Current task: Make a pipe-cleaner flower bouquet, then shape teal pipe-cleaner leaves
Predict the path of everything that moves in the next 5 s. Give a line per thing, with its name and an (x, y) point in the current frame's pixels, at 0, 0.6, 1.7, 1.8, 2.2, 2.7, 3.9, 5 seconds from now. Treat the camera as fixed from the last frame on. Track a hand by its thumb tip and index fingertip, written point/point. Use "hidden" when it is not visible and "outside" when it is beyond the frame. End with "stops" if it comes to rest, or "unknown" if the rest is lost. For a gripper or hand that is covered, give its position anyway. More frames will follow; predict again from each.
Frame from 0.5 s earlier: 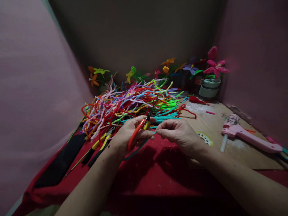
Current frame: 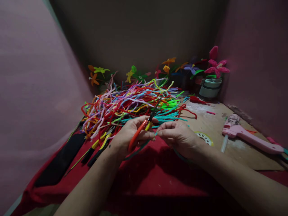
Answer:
scissors with red and yellow handles: (146, 124) (147, 125) (146, 125) (146, 125) (145, 124) (144, 123) (152, 141) (152, 141)
teal pipe cleaner: (156, 134) (155, 137) (155, 136) (154, 136) (155, 136) (155, 135) (159, 113) (138, 119)
left hand: (157, 136)/(157, 121) (155, 137)/(157, 123) (155, 136)/(155, 123) (154, 136)/(156, 123) (154, 136)/(156, 121) (153, 135)/(154, 121) (160, 117)/(162, 119) (123, 98)/(125, 97)
right hand: (157, 135)/(161, 135) (157, 135)/(161, 137) (158, 135)/(159, 136) (158, 135)/(160, 137) (158, 135)/(161, 136) (159, 137)/(164, 137) (168, 112)/(173, 117) (159, 139)/(156, 145)

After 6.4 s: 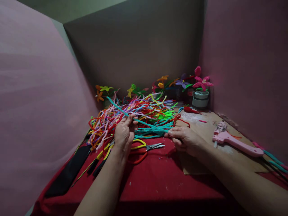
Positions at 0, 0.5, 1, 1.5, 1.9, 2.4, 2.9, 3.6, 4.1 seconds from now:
teal pipe cleaner: (140, 122) (137, 119) (148, 121) (152, 125) (155, 126) (153, 125) (153, 127) stops
left hand: (134, 114)/(133, 116) (129, 115)/(129, 116) (147, 121)/(145, 118) (151, 123)/(152, 122) (156, 126)/(156, 124) (156, 126)/(157, 124) (153, 124)/(154, 125) (152, 123)/(151, 125) (156, 128)/(151, 132)
right hand: (168, 133)/(166, 136) (174, 125)/(170, 126) (162, 114)/(163, 116) (158, 122)/(157, 119) (156, 123)/(154, 125) (154, 131)/(156, 140) (156, 127)/(151, 135) (155, 130)/(156, 132) (155, 135)/(158, 136)

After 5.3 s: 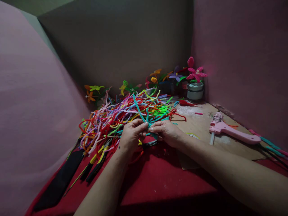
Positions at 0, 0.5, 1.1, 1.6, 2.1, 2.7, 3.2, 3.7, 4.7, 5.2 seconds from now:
left hand: (148, 124)/(145, 126) (147, 127)/(148, 123) (148, 134)/(145, 138) (149, 129)/(144, 135) (143, 128)/(144, 123) (148, 128)/(147, 133) (147, 128)/(147, 130) (142, 130)/(143, 134) (145, 131)/(145, 134) (146, 129)/(147, 129)
right hand: (149, 131)/(152, 132) (150, 132)/(151, 131) (150, 138)/(152, 139) (153, 133)/(154, 137) (150, 128)/(149, 131) (153, 131)/(153, 138) (152, 130)/(151, 135) (153, 123)/(148, 120) (149, 134)/(151, 140) (149, 134)/(151, 139)

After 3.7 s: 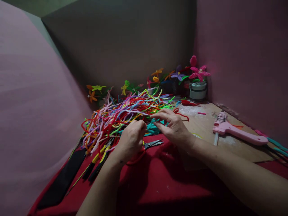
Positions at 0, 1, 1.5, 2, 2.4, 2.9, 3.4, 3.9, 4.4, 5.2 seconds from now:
teal pipe cleaner: (151, 127) (149, 130) (150, 129) (149, 129) (149, 126) (152, 132) (151, 132) (151, 134) (150, 134) (161, 124)
left hand: (144, 130)/(145, 133) (147, 130)/(147, 134) (148, 129)/(149, 129) (149, 125)/(149, 126) (148, 120)/(148, 121) (150, 127)/(150, 128) (149, 126)/(148, 129) (151, 128)/(148, 132) (150, 127)/(147, 132) (162, 141)/(168, 139)
right hand: (155, 123)/(151, 120) (151, 134)/(153, 140) (151, 134)/(153, 139) (150, 131)/(153, 138) (149, 129)/(151, 136) (153, 136)/(151, 140) (150, 136)/(149, 140) (151, 139)/(154, 143) (149, 137)/(152, 140) (159, 119)/(162, 119)

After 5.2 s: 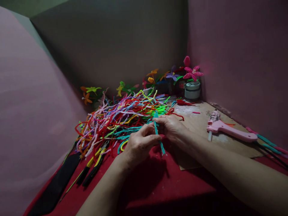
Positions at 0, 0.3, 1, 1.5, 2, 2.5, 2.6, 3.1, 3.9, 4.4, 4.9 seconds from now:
teal pipe cleaner: (156, 125) (152, 123) (148, 125) (147, 126) (147, 124) (147, 123) (146, 123) (145, 123) (148, 127) stops
left hand: (157, 142)/(163, 140) (154, 136)/(156, 137) (144, 131)/(147, 134) (147, 133)/(147, 139) (149, 132)/(144, 128) (152, 133)/(148, 138) (150, 132)/(145, 139) (147, 131)/(145, 131) unknown
right hand: (154, 120)/(157, 120) (150, 122)/(155, 124) (153, 129)/(156, 133) (152, 131)/(154, 136) (152, 125)/(154, 128) (149, 127)/(152, 131) (148, 127)/(151, 131) (147, 127)/(146, 129) (148, 128)/(150, 129) stops

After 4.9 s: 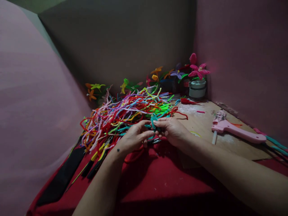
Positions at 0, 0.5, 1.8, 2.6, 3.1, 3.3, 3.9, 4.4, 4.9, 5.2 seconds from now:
left hand: (156, 132)/(156, 125) (149, 125)/(148, 125) (149, 124)/(145, 128) (150, 124)/(151, 125) (151, 125)/(151, 127) (152, 125)/(150, 128) (152, 124)/(149, 128) (149, 124)/(148, 127) (152, 126)/(150, 127) (153, 126)/(151, 127)
right hand: (153, 123)/(154, 124) (148, 132)/(151, 135) (146, 134)/(150, 139) (151, 129)/(150, 131) (150, 126)/(153, 122) (151, 123)/(150, 123) (152, 124)/(154, 126) (153, 119)/(155, 120) (154, 120)/(156, 120) (153, 124)/(155, 124)

